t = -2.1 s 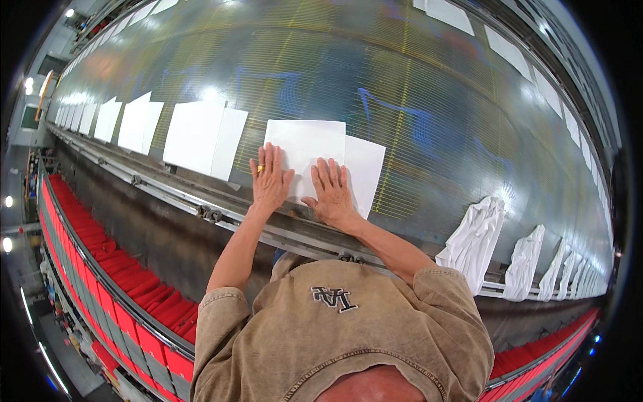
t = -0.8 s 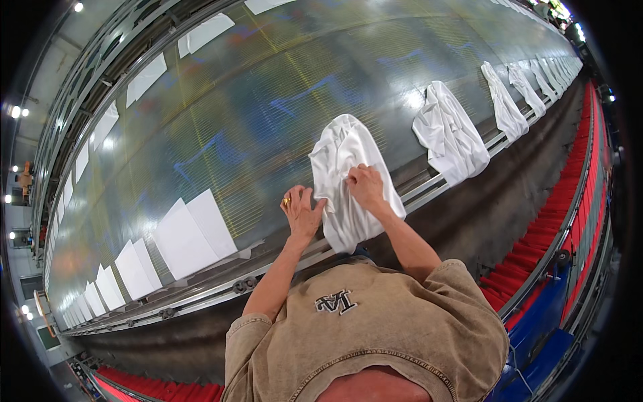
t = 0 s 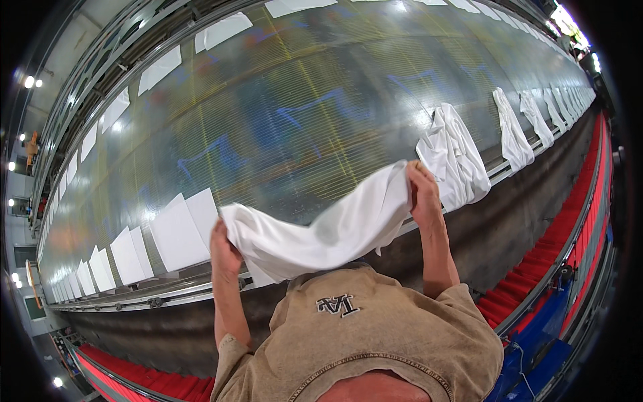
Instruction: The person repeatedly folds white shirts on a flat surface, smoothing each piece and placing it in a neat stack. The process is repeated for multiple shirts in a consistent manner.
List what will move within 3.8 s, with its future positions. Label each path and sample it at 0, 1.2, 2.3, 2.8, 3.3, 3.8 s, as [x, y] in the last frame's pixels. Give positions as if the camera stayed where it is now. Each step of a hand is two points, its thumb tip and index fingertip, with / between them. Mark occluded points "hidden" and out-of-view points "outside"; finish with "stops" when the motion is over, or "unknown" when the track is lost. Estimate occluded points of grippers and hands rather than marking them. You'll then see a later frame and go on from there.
white shirt: [316, 241] [306, 215] [283, 205] [281, 210] stops
left hand: [225, 221]/[233, 213] [232, 220]/[240, 216] [208, 223]/[207, 224] [206, 234]/[208, 232] [209, 236]/[208, 234] [210, 238]/[208, 237]
right hand: [409, 167]/[408, 174] [388, 184]/[387, 186] [349, 185]/[348, 189] [348, 194]/[350, 198] stops

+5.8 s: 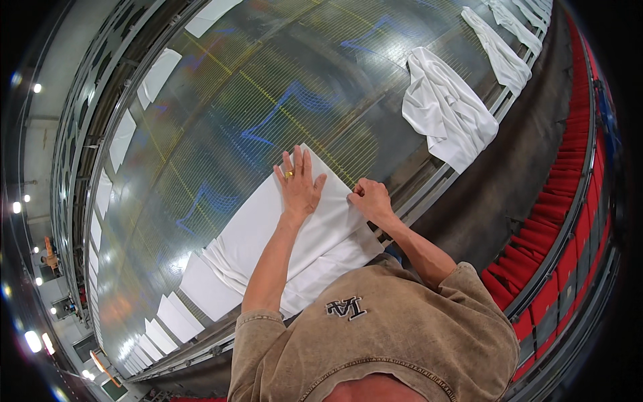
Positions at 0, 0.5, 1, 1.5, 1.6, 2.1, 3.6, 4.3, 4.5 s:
white shirt: [296, 233] [286, 227] [284, 227] [288, 228] [288, 228] [287, 249] [271, 236] [273, 231] [285, 221]
left hand: [324, 174]/[304, 151] [344, 204]/[332, 178] [347, 221]/[341, 195] [293, 312]/[289, 312] [299, 311]/[295, 309] [294, 314]/[295, 309] [263, 283]/[257, 284] [266, 284]/[268, 285] [285, 269]/[283, 268]
right hand: [352, 196]/[358, 195] [353, 195]/[360, 194] [351, 194]/[358, 193] [388, 260]/[387, 253] [384, 256]/[383, 248] [377, 261]/[375, 253] [217, 245]/[217, 240] [214, 228]/[214, 227] [226, 209]/[226, 208]

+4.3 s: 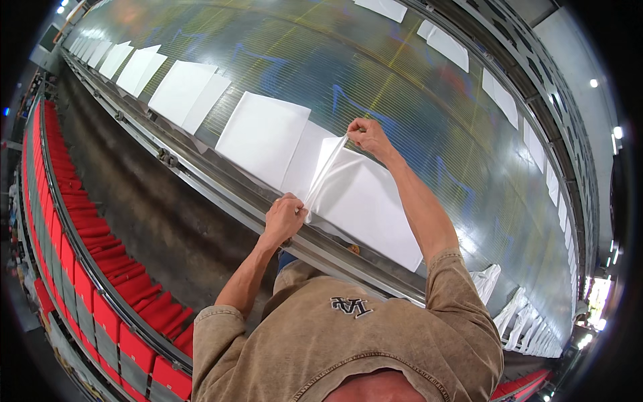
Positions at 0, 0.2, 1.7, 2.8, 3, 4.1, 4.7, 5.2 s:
white shirt: [362, 201] [371, 209] [369, 209] [371, 210] [371, 210] [379, 213] [385, 212] [386, 214]
left hand: [305, 209]/[300, 209] [331, 225]/[328, 221] [345, 236]/[342, 237] [346, 237]/[344, 237] [347, 239]/[345, 238] [363, 252]/[363, 254] [391, 262]/[385, 262] [395, 262]/[389, 262]
right hand: [351, 137]/[347, 135] [371, 148]/[369, 146] [384, 163]/[382, 163] [384, 163]/[382, 163] [384, 163]/[383, 162] [399, 171]/[397, 169] [419, 180]/[418, 179] [423, 178]/[426, 170]

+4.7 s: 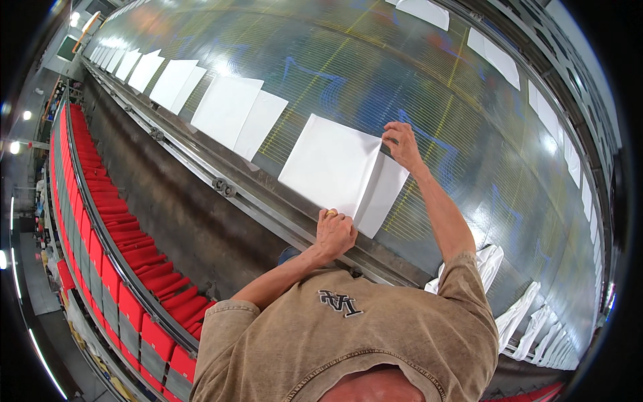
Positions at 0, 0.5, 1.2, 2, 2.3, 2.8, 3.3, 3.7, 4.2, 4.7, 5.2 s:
white shirt: [344, 173] [343, 174] [339, 164] [357, 175] stops
white shirt: [486, 265] [486, 265] [486, 265] [486, 265] [465, 288] [469, 296] [467, 302] [459, 285] [468, 290] [481, 294] [452, 252]
left hand: [351, 228]/[346, 228] [355, 229]/[350, 229] [316, 192]/[304, 167] [311, 197]/[307, 182] [421, 285]/[412, 273] [414, 245]/[417, 242] [401, 236]/[399, 230] [388, 239]/[383, 234] [401, 239]/[399, 235] [406, 191]/[406, 184] [367, 178]/[362, 167]
right hand: [385, 139]/[384, 138] [386, 136]/[390, 127] [329, 194]/[344, 163] [425, 279]/[435, 274] [448, 292]/[455, 291] [476, 301]/[472, 298] [504, 299]/[499, 302] [472, 297]/[471, 296] [478, 297]/[477, 296] [505, 294]/[503, 296] [472, 271]/[469, 274]

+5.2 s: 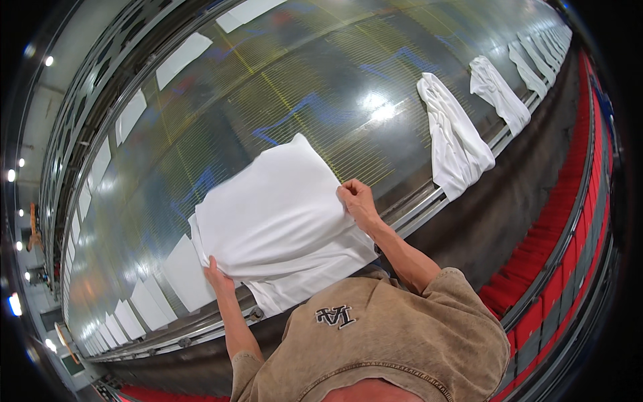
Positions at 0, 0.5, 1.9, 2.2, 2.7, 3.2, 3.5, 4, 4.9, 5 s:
white shirt: [281, 223] [285, 229] [288, 232] [289, 232] [288, 229] [289, 228] [294, 229] [289, 227] stops
left hand: [211, 255]/[209, 249] [217, 273]/[215, 268] [227, 283]/[223, 279] [230, 283]/[224, 279] [241, 270]/[216, 266] [325, 192]/[310, 166] [320, 182]/[306, 156] [346, 235]/[343, 204] [307, 253]/[304, 241] [275, 288]/[274, 287]
right hand: [338, 188]/[341, 192] [346, 209]/[349, 211] [354, 216]/[358, 219] [355, 216]/[360, 219] [355, 217]/[360, 220] [356, 217]/[361, 220] [355, 218]/[361, 221] [355, 217]/[360, 220] [366, 209]/[369, 208] [387, 222]/[389, 220]

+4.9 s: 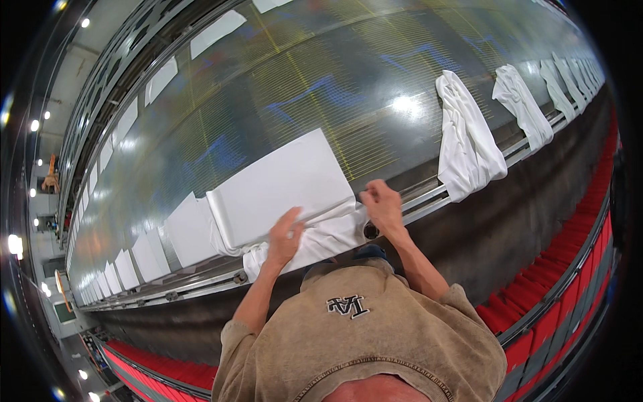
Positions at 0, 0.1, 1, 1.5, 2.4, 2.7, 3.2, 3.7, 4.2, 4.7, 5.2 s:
white shirt: [286, 199] [285, 201] [275, 219] [274, 197] [256, 209] [259, 204] [283, 192] [289, 189] [285, 188] [280, 191] [279, 195]
left hand: [301, 227]/[300, 214] [264, 256]/[264, 255] [250, 277]/[252, 270] [247, 251]/[241, 249] [237, 246]/[231, 246] [258, 248]/[257, 249] [296, 235]/[292, 233] [321, 222]/[316, 216] [326, 219]/[322, 216] [285, 239]/[278, 237] [273, 247]/[265, 245]
right hand: [365, 194]/[369, 193] [383, 210]/[386, 208] [363, 236]/[366, 227] [349, 207]/[358, 205] [211, 198]/[211, 199] [216, 178]/[216, 181] [263, 144]/[263, 146] [279, 138]/[278, 140] [272, 147]/[265, 137] [258, 187]/[246, 162] [234, 168]/[227, 149]

